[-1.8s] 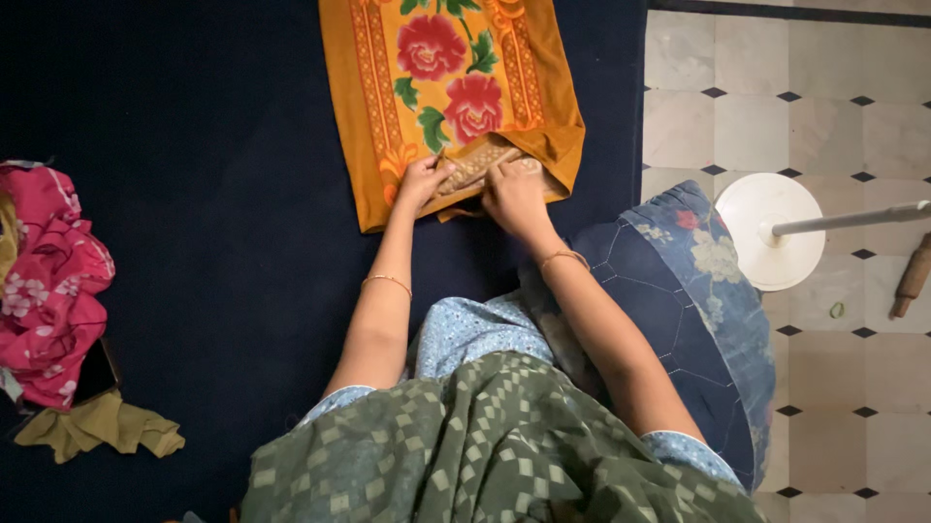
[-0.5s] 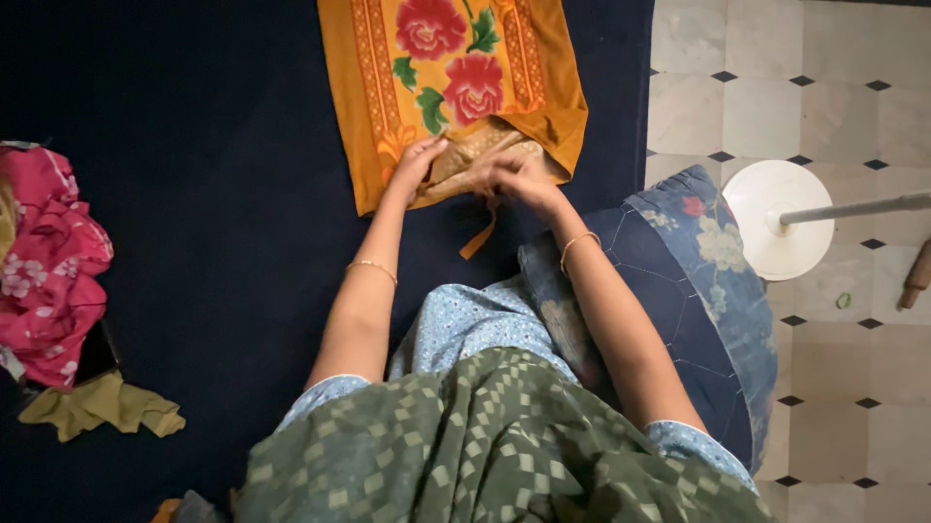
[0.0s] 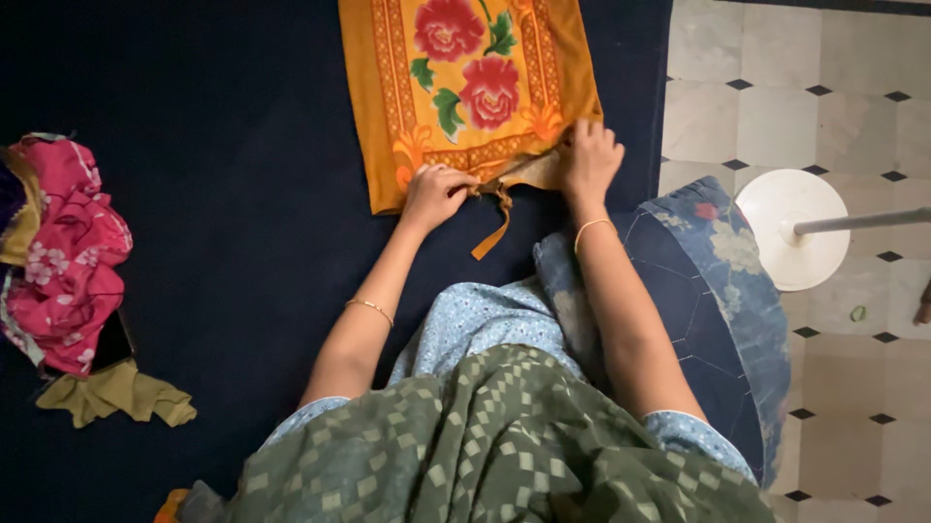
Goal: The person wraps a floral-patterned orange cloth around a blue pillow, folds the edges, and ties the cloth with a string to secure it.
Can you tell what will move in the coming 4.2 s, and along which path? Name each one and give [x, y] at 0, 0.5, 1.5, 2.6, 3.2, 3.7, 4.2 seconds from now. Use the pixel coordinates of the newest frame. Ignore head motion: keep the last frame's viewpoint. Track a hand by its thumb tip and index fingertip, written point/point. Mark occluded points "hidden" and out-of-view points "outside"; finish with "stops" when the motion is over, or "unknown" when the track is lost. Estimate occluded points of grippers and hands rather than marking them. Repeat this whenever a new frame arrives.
orange floral pillow cover: [463, 46] [464, 44] [460, 43] [459, 44] [471, 93] stops
left hand: [466, 188]/[475, 183] [483, 183]/[491, 176] [491, 162]/[477, 119] [431, 154]/[434, 139] [449, 204]/[442, 189] [375, 48]/[331, 35] outside
right hand: [562, 146]/[578, 127] [567, 146]/[573, 140] [509, 183]/[506, 160] [536, 160]/[532, 140] [586, 165]/[594, 162] [455, 181]/[459, 125] [450, 180]/[459, 126]

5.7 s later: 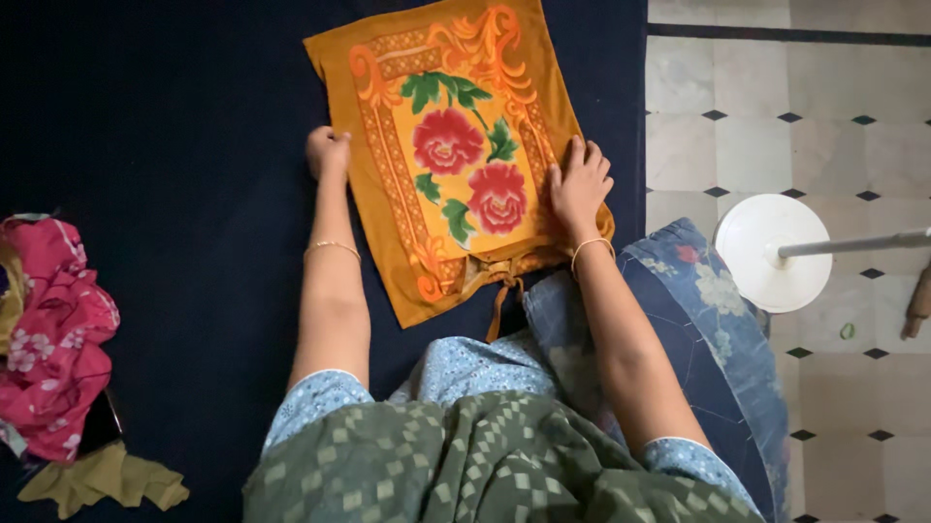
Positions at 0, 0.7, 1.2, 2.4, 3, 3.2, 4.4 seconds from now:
orange floral pillow cover: [454, 153] [446, 142] [449, 145] [445, 140] stops
blue floral pillow: [681, 366] [681, 366] [681, 366] [628, 352] [621, 326] [622, 323] [612, 337]
left hand: [349, 132]/[337, 134] [431, 186]/[393, 146] [488, 254]/[475, 201] [465, 200]/[471, 196] [489, 188]/[485, 178] [485, 202]/[489, 192] [483, 171]/[475, 169]
right hand: [552, 168]/[578, 137] [586, 167]/[579, 139] [563, 241]/[582, 195] [518, 209]/[532, 202] [493, 257]/[506, 213] [491, 252]/[502, 208] [484, 255]/[494, 246]

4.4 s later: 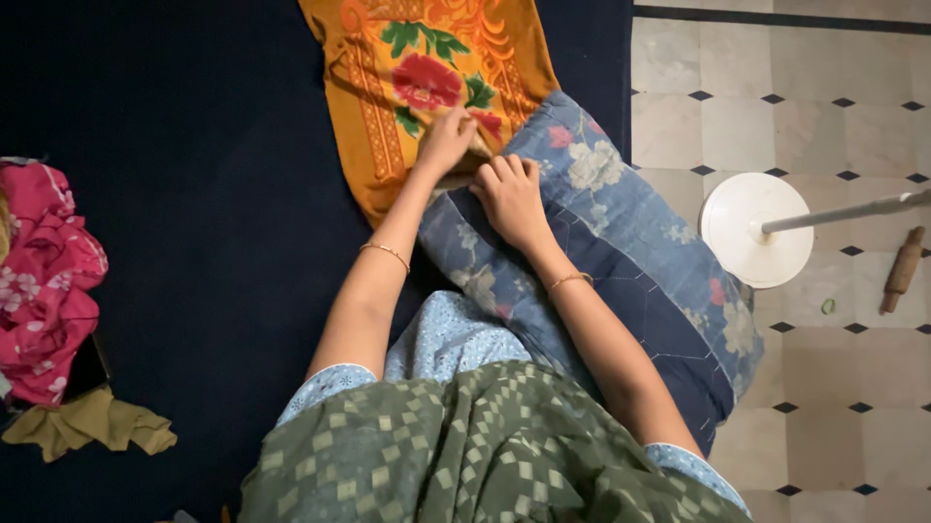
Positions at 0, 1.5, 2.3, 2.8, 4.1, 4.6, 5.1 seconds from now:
orange floral pillow cover: [432, 87] [431, 87] [434, 87] [434, 89] [424, 66] [424, 66] [420, 12]
blue floral pillow: [596, 269] [602, 281] [601, 285] [603, 285] [613, 252] [603, 254] [589, 211]
left hand: [473, 121]/[465, 119] [511, 103]/[506, 101] [532, 129]/[530, 111] [590, 117]/[574, 102] [465, 141]/[464, 96] [436, 136]/[427, 126] [409, 35]/[402, 28]
right hand: [472, 188]/[482, 179] [534, 176]/[576, 119] [523, 167]/[540, 132] [505, 176]/[526, 149] [476, 166]/[485, 122] [458, 170]/[464, 153] [459, 63]/[460, 63]

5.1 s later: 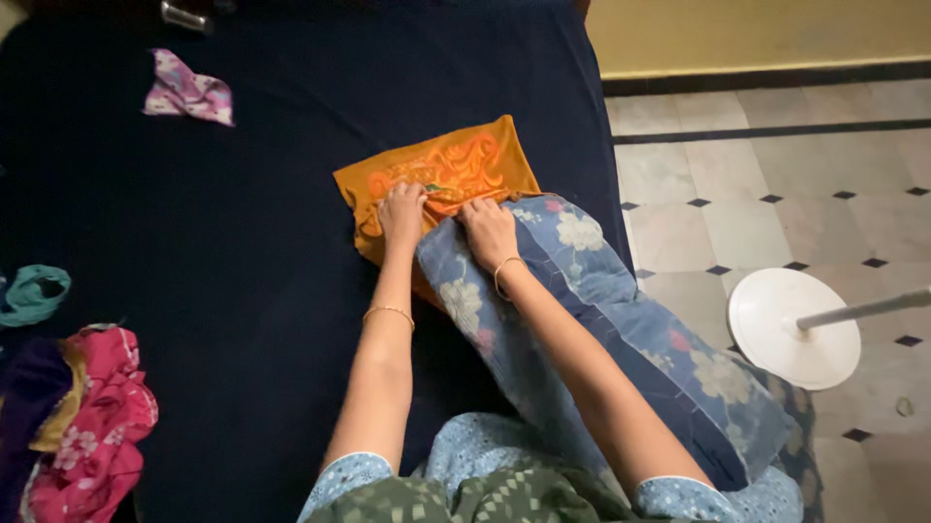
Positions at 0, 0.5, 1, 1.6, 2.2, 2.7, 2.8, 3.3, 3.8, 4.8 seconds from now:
left hand: [424, 197]/[419, 193] [450, 243]/[440, 213] [447, 231]/[445, 218] [452, 241]/[443, 219] [445, 233]/[436, 223] [449, 227]/[441, 223] [452, 227]/[446, 225] [408, 237]/[413, 235] [439, 256]/[425, 231] [413, 241]/[415, 218]
right hand: [466, 218]/[467, 218] [457, 260]/[465, 225] [447, 295]/[462, 243] [445, 318]/[463, 247] [455, 277]/[455, 268] [492, 261]/[490, 244] [492, 262]/[490, 245] [467, 300]/[461, 278] [464, 314]/[459, 285] [452, 304]/[461, 291]

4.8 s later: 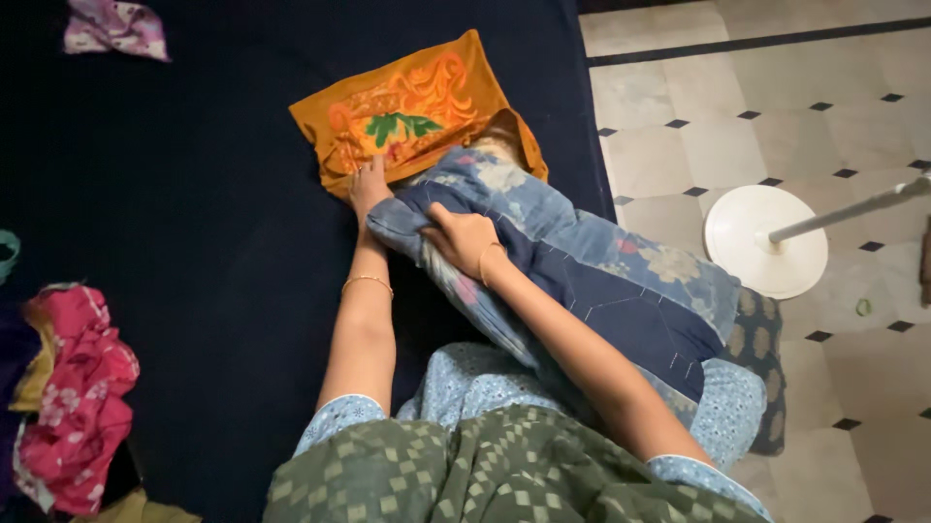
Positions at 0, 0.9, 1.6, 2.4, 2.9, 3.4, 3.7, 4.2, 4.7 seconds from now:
orange floral pillow cover: [407, 128] [403, 135] [402, 129] [401, 134] [427, 57] [407, 100] [414, 99] [437, 115] [442, 122]
blue floral pillow: [564, 269] [589, 230] [565, 262] [550, 263] [525, 214] [516, 235] stops
left hand: [381, 177]/[380, 153] [359, 145]/[351, 153] [415, 193]/[407, 197] [452, 187]/[434, 169] [423, 96]/[420, 81] [437, 151]/[429, 133] [472, 93]/[475, 66] [537, 157]/[540, 156] [427, 212]/[412, 171]
right hand: [423, 232]/[432, 218] [601, 114]/[616, 107] [417, 216]/[420, 186] [504, 159]/[529, 124] [558, 89]/[572, 84] [533, 161]/[542, 147] [526, 170]/[541, 161] [497, 165]/[519, 149] [493, 166]/[508, 138]

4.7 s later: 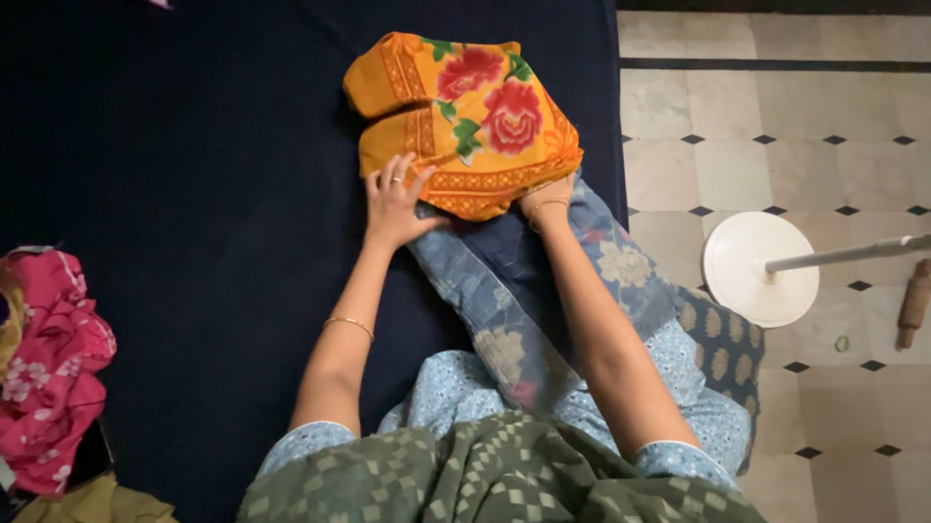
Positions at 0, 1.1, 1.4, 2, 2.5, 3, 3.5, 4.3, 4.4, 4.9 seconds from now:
orange floral pillow cover: [465, 123] [444, 141] [444, 140] [438, 143] [447, 137] [432, 40] [435, 88] [431, 95] [432, 97] [441, 92]
blue floral pillow: [527, 250] [523, 252] [520, 249] [513, 250] [528, 253] [593, 150] [537, 204] [537, 210] [535, 210] [524, 215]
left hand: [438, 216]/[427, 173] [458, 167]/[426, 126] [451, 171]/[418, 132] [449, 173]/[415, 133] [442, 160]/[405, 130] [404, 117]/[422, 114] [430, 136]/[397, 118] [464, 152]/[459, 133] [468, 154]/[462, 135] [469, 156]/[467, 123]
right hand: [511, 172]/[529, 143] [504, 172]/[508, 162] [571, 150]/[570, 148] [504, 162]/[542, 130] [520, 157]/[544, 119] [466, 190]/[435, 144] [471, 211]/[467, 157] [474, 189]/[495, 129] [487, 180]/[518, 122] [565, 179]/[587, 175]

